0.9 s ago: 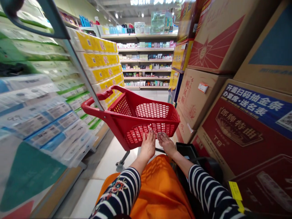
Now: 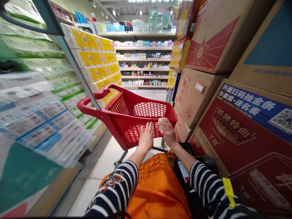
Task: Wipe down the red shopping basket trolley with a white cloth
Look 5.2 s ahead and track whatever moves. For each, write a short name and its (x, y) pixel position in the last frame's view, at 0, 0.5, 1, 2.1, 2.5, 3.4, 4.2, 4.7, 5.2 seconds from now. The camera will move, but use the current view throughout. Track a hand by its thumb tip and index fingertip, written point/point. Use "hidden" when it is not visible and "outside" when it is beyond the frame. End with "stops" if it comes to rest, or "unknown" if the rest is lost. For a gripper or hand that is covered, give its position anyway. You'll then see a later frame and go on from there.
red shopping basket trolley: (136, 117) (137, 118) (138, 117) (136, 117) (135, 115) (134, 116) (144, 112) (142, 114) (138, 111)
white cloth: (162, 124) (149, 125) (140, 130) (124, 131) (103, 117) (141, 117) (133, 114) (111, 64) (124, 104)
left hand: (151, 137)/(154, 126) (141, 138)/(143, 128) (134, 138)/(135, 129) (115, 140)/(115, 129) (104, 139)/(104, 124) (99, 119)/(97, 107) (124, 116)/(126, 108) (119, 113)/(117, 111) (123, 117)/(121, 116)
right hand: (165, 129)/(160, 123) (152, 131)/(147, 127) (143, 136)/(138, 132) (123, 136)/(119, 133) (106, 125)/(99, 121) (142, 120)/(138, 115) (136, 115)/(129, 111) (114, 77)/(103, 69) (127, 112)/(118, 107)

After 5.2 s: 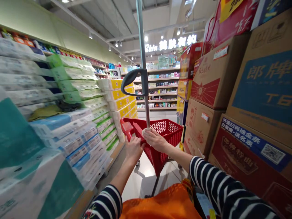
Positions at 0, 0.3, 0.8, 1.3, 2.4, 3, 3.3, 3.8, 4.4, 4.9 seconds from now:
red shopping basket trolley: (155, 137) (151, 138) (147, 134) (144, 135) (149, 134) (148, 132) stops
white cloth: (146, 133) (149, 119) (155, 135) (148, 135) (147, 130) (158, 130) (138, 129) (146, 131) (154, 132) (166, 132)
left hand: (144, 142)/(142, 142) (147, 143)/(145, 137) (148, 144)/(147, 131) (146, 144)/(142, 131) (146, 142)/(145, 130) (158, 131)/(158, 126) (138, 131)/(138, 126) (144, 132)/(145, 127) (151, 133)/(153, 127) (164, 134)/(165, 129)
right hand: (147, 139)/(141, 135) (152, 126)/(145, 123) (158, 137)/(153, 132) (152, 138)/(147, 131) (149, 133)/(147, 127) (160, 135)/(159, 125) (161, 137)/(158, 129) (162, 139)/(159, 130) (165, 139)/(162, 130) (170, 136)/(167, 128)

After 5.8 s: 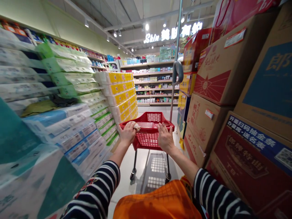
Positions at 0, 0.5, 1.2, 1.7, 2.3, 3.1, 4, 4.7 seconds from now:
red shopping basket trolley: (149, 128) (149, 128) (150, 129) (152, 131) (151, 133) (153, 136) stops
white cloth: (136, 127) (140, 127) (143, 126) (141, 133) (153, 138) (172, 137) (144, 141) (137, 140)
left hand: (137, 128)/(138, 123) (139, 128)/(141, 123) (141, 126)/(141, 124) (138, 134)/(140, 130) (152, 140)/(154, 135) (168, 139)/(170, 133) (143, 142)/(145, 137) (135, 142)/(137, 137)
right hand: (160, 135)/(157, 125) (159, 135)/(156, 125) (165, 138)/(161, 129) (166, 132)/(165, 125) (172, 133)/(171, 125) (176, 137)/(173, 129) (167, 145)/(164, 137) (158, 146)/(157, 138)

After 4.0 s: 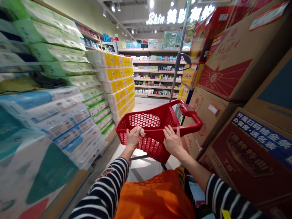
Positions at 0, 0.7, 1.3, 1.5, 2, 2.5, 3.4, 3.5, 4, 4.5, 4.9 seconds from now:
white cloth: (142, 132) (134, 131) (158, 133) (162, 131) (156, 130) (173, 130) (174, 126) (170, 130) (159, 136) (153, 142) (152, 144)
left hand: (141, 133)/(143, 128) (132, 133)/(134, 128) (154, 134)/(157, 128) (160, 132)/(163, 126) (156, 131)/(158, 126) (171, 131)/(174, 125) (156, 134)/(155, 125) (153, 142)/(152, 133) (149, 154)/(148, 142) (145, 158)/(144, 146) (143, 158)/(143, 146)
right hand: (166, 138)/(163, 129) (157, 139)/(155, 130) (165, 139)/(163, 129) (174, 136)/(171, 125) (185, 133)/(184, 122) (181, 133)/(177, 123) (177, 129)/(170, 124) (173, 133)/(166, 130) (160, 145)/(155, 143) (155, 149)/(150, 147) (153, 151)/(149, 150)

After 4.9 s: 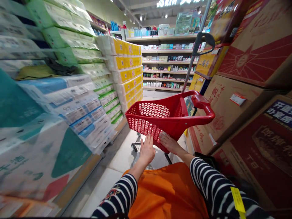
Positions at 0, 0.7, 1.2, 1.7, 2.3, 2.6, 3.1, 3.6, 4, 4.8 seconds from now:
white cloth: (161, 136) (149, 131) (151, 122) (152, 134) (160, 128) (138, 129) (135, 137) (127, 134) (126, 121) (141, 130)
left hand: (153, 148)/(153, 136) (148, 132)/(151, 131) (147, 142)/(146, 137) (144, 130)/(144, 120) (151, 132)/(151, 120) (133, 140)/(132, 129) (128, 147)/(127, 137) (133, 135)/(134, 134) (128, 140)/(127, 132) (134, 144)/(136, 133)
right hand: (162, 143)/(158, 141) (152, 135)/(148, 129) (153, 128)/(147, 125) (153, 140)/(149, 139) (164, 135)/(157, 133) (141, 133)/(136, 131) (134, 138)/(132, 138) (133, 139)/(127, 133) (131, 125)/(125, 122) (143, 135)/(138, 132)

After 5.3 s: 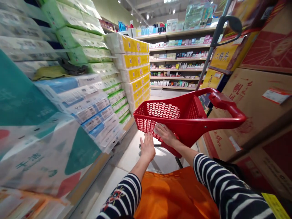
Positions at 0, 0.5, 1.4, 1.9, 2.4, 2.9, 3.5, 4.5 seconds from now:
white cloth: (156, 129) (163, 128) (183, 142) (170, 132) (157, 122) (150, 123) (140, 120) (141, 125)
left hand: (151, 146)/(152, 134) (159, 148)/(160, 135) (178, 156)/(179, 141) (164, 147)/(164, 134) (154, 141)/(153, 129) (147, 138)/(147, 127) (140, 136)/(139, 126) (138, 131)/(137, 121)
right hand: (160, 134)/(154, 129) (168, 135)/(161, 131) (190, 148)/(181, 143) (174, 137)/(167, 133) (161, 128)/(156, 123) (154, 129)/(148, 125) (143, 126)/(138, 122) (143, 131)/(140, 128)

